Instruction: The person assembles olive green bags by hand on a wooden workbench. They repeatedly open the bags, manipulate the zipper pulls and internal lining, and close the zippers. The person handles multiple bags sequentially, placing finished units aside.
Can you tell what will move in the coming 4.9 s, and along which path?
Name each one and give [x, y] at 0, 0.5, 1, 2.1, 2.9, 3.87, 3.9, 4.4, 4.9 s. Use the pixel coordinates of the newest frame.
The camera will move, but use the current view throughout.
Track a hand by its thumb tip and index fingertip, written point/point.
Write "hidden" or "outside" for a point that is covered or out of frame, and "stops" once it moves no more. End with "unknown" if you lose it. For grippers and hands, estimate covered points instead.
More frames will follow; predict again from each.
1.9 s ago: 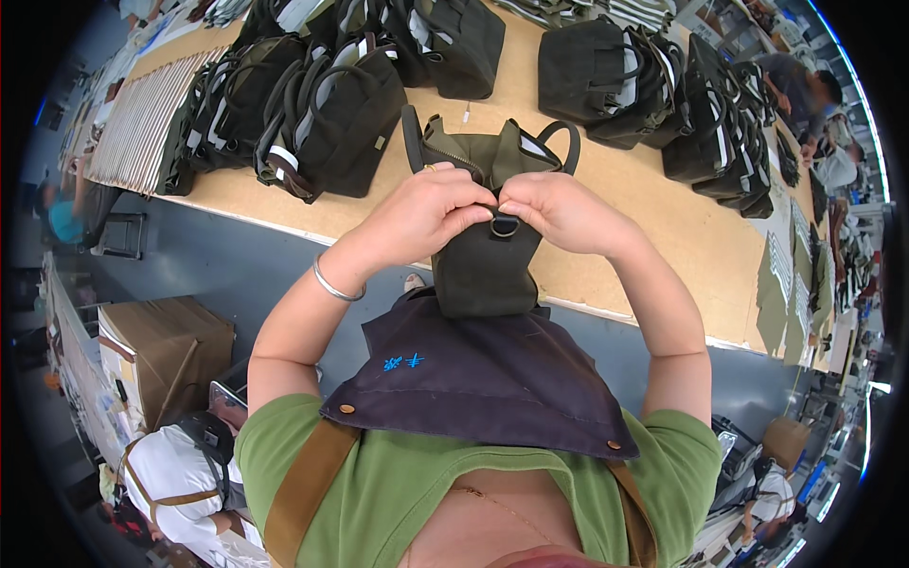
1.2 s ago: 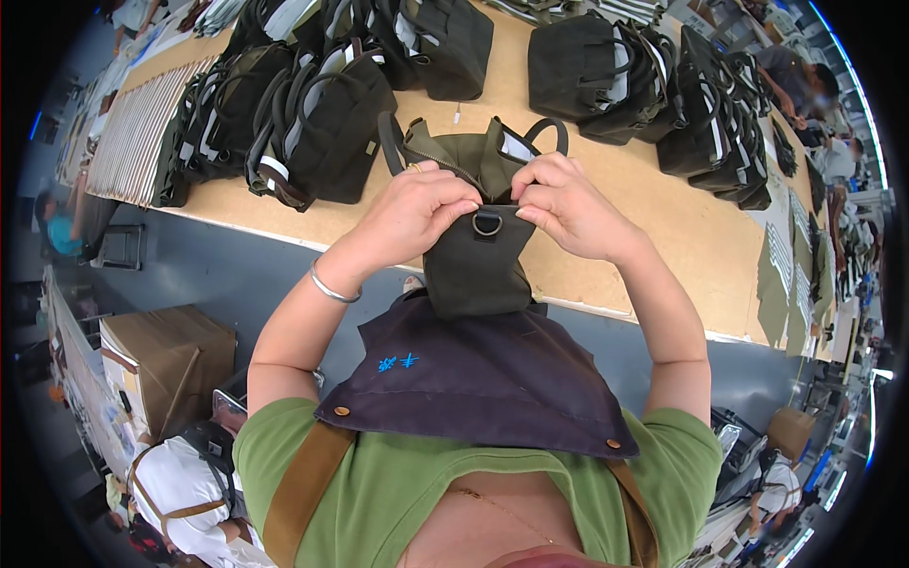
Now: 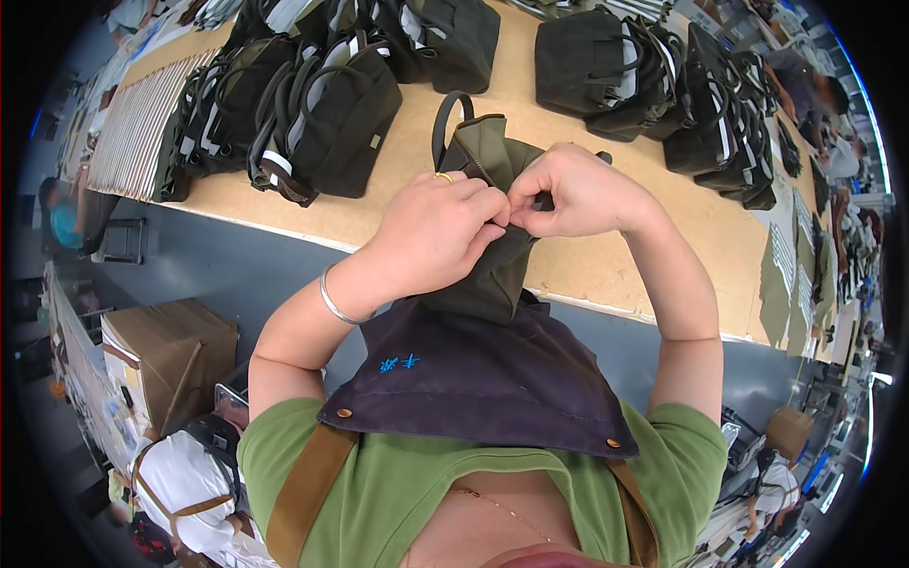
olive green zippered handbag: [486, 227] [486, 233] [484, 233] [489, 228] [489, 230] [494, 230] [494, 230] [499, 228] [537, 174]
left hand: [492, 231]/[493, 221] [499, 235]/[501, 210] [482, 247]/[491, 212] [496, 224]/[485, 204] [484, 212]/[488, 210] [497, 217]/[496, 214] [498, 218]/[496, 215] [510, 238]/[498, 232] [463, 225]/[447, 192]
right hand: [528, 220]/[524, 218] [530, 230]/[526, 221] [515, 240]/[515, 223] [532, 212]/[527, 208] [526, 230]/[531, 223] [519, 222]/[522, 223] [520, 224]/[522, 225] [534, 243]/[536, 230] [585, 223]/[611, 199]

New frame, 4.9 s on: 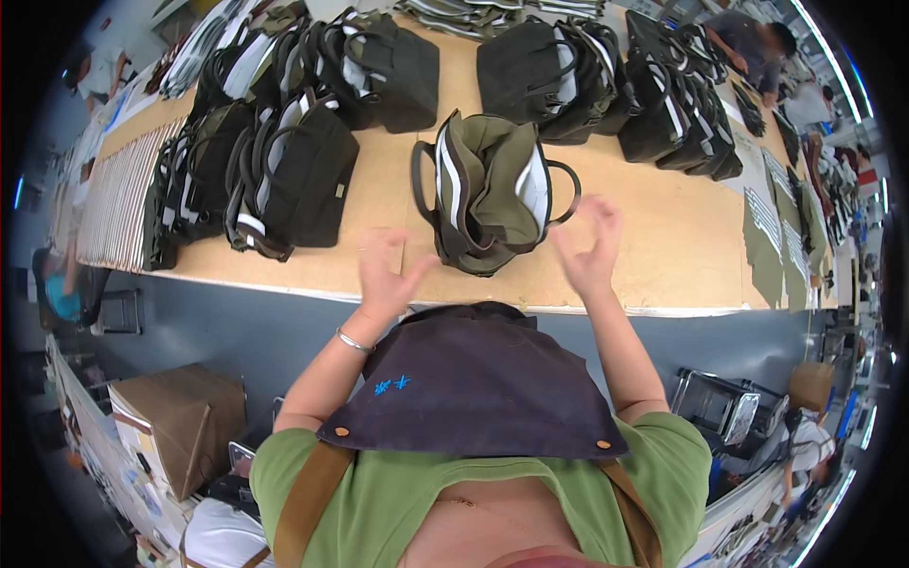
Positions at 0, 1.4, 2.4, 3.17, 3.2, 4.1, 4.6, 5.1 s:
olive green zippered handbag: [489, 193] [746, 243] [764, 258] stops
olive green zippered handbag: [721, 139] [721, 139] [731, 132] [651, 221] [651, 220] [650, 223] [646, 223] [662, 229]
left hand: [428, 255]/[407, 227] [488, 258]/[481, 225] [566, 265]/[558, 237] [661, 239]/[659, 226] [647, 230]/[647, 220] [673, 234]/[657, 210] [647, 210]/[638, 180] [673, 231]/[676, 221]
right hand: [544, 230]/[565, 202] [766, 264]/[771, 240] [750, 116]/[746, 120] [708, 219]/[694, 205] [715, 219]/[700, 206] [655, 206]/[655, 188] [663, 246]/[658, 236] [683, 253]/[667, 218]

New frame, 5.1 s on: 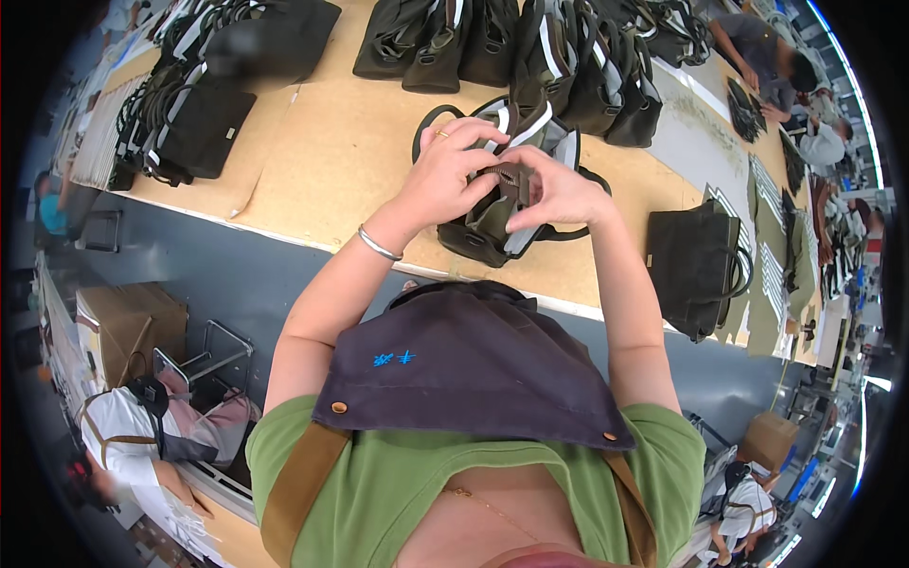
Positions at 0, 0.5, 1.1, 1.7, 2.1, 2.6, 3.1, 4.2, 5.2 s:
olive green zippered handbag: [504, 185] [506, 184] [505, 184] [506, 184] [508, 187] [509, 185] [497, 216] stops
left hand: [492, 180]/[499, 167] [501, 186]/[492, 179] [501, 177]/[483, 184] [506, 182]/[503, 177] [494, 178]/[499, 168] [491, 227]/[518, 203] [514, 232]/[509, 221] [511, 226]/[499, 216] [513, 220]/[502, 216]
right hand: [511, 213]/[500, 167] [532, 204]/[536, 192] [535, 212]/[538, 202] [541, 198]/[543, 187] [526, 223]/[533, 209] [518, 219]/[518, 214] [526, 202]/[523, 202] [530, 208]/[518, 199] [539, 201]/[524, 203]

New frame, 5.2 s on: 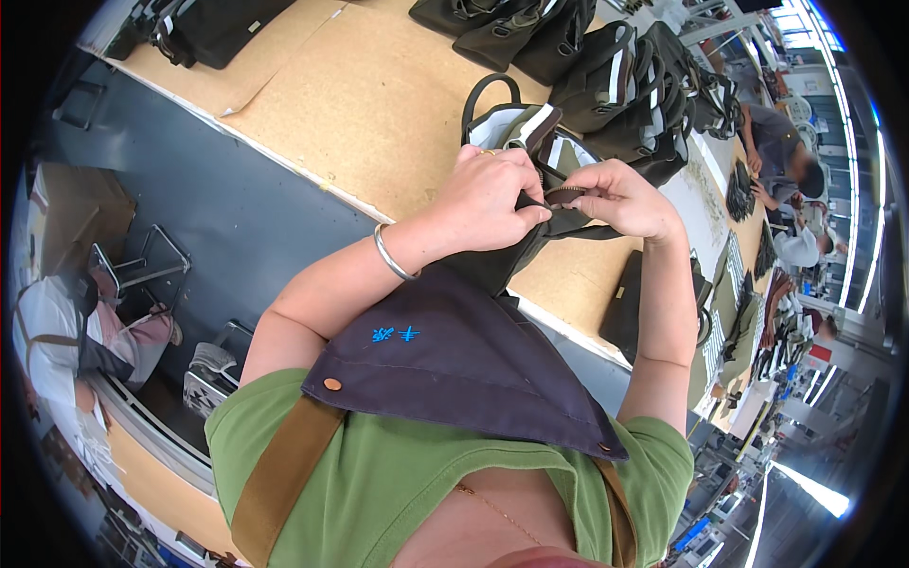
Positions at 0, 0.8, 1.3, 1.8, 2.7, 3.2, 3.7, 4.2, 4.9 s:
olive green zippered handbag: [514, 202] [519, 207] [526, 208] [530, 206] [527, 212] [525, 213] [524, 211] [544, 200] [566, 201]
left hand: [542, 218]/[531, 209] [544, 231]/[537, 216] [546, 235]/[544, 224] [549, 233]/[541, 222] [560, 197]/[561, 192] [557, 198]/[560, 195] [558, 189]/[562, 185] [571, 233]/[562, 230] [454, 179]/[483, 165]
right hand: [571, 209]/[556, 206] [571, 232]/[559, 221] [571, 227]/[562, 219] [577, 201]/[568, 211] [574, 215]/[582, 210] [567, 211]/[581, 210] [572, 206]/[593, 176] [588, 227]/[607, 198] [553, 267]/[560, 252]

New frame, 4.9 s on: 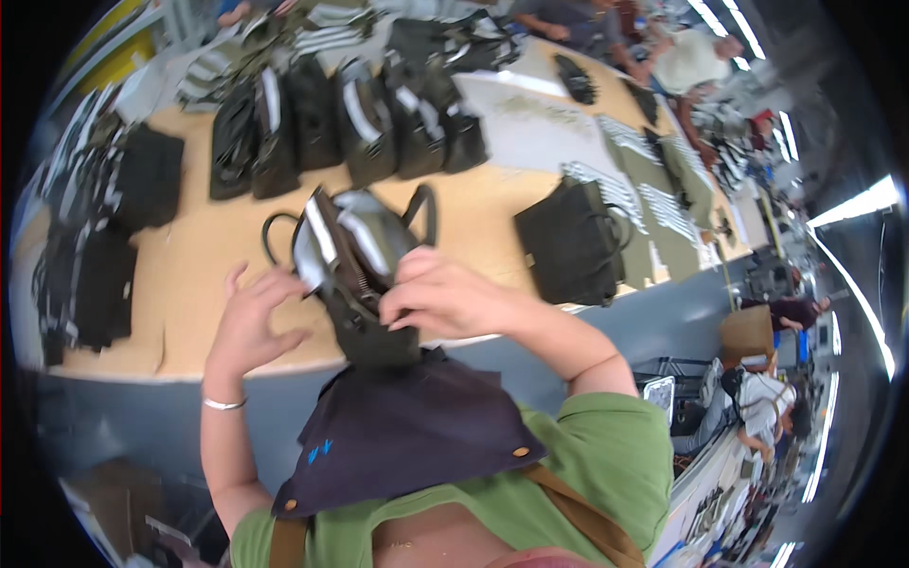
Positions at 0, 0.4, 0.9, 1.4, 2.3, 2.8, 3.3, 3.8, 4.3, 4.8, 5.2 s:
olive green zippered handbag: [362, 273] [391, 252] [390, 251] [395, 252] [392, 292] [389, 292] [382, 291] stops
left hand: [298, 317]/[305, 292] [380, 317]/[381, 303] [383, 269]/[388, 264] [374, 294]/[376, 289] [376, 300]/[366, 283] [374, 300]/[364, 284] [365, 301]/[350, 287] [365, 282]/[354, 277] [368, 273]/[352, 272] stops
right hand: [400, 325]/[387, 314] [461, 272]/[447, 263] [409, 297]/[410, 284] [408, 273]/[406, 271] [412, 292]/[399, 289] [406, 301]/[400, 298] [396, 282]/[393, 264] [393, 270]/[391, 264] [398, 267]/[395, 260] stops

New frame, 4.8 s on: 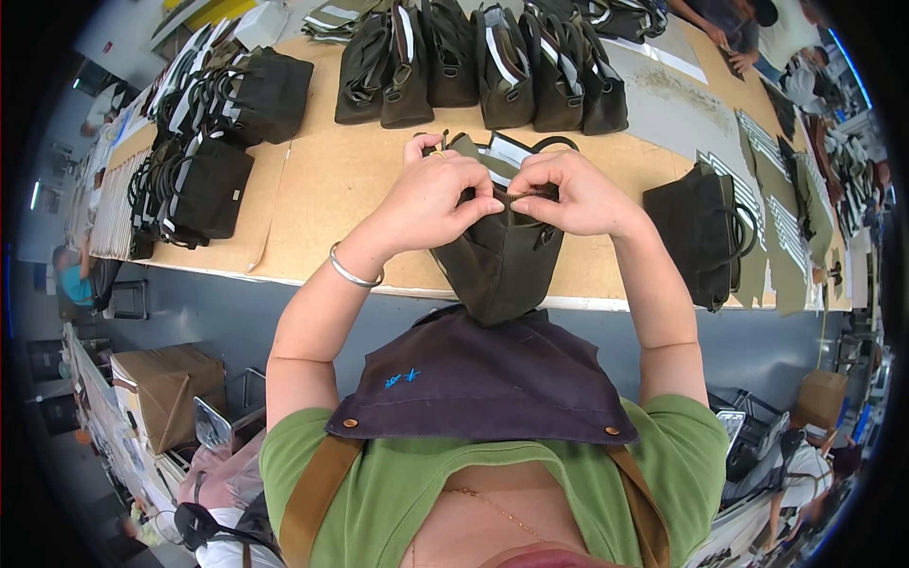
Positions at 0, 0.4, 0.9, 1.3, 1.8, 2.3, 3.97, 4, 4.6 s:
olive green zippered handbag: [497, 230] [495, 231] [500, 232] [502, 228] [503, 234] [503, 232] [464, 229] stops
left hand: [495, 207]/[476, 205] [496, 207]/[476, 206] [486, 206]/[486, 200] [475, 209]/[479, 202] [475, 219]/[478, 212] [476, 224]/[480, 214] [466, 231]/[468, 223] [466, 231]/[468, 224] [457, 235]/[455, 232]
right hand: [522, 211]/[518, 201] [522, 211]/[518, 202] [516, 209]/[514, 195] [491, 239]/[502, 222] [490, 251]/[499, 241] [483, 239]/[498, 238] [504, 222]/[492, 221] [503, 224]/[491, 222] [497, 232]/[483, 226]

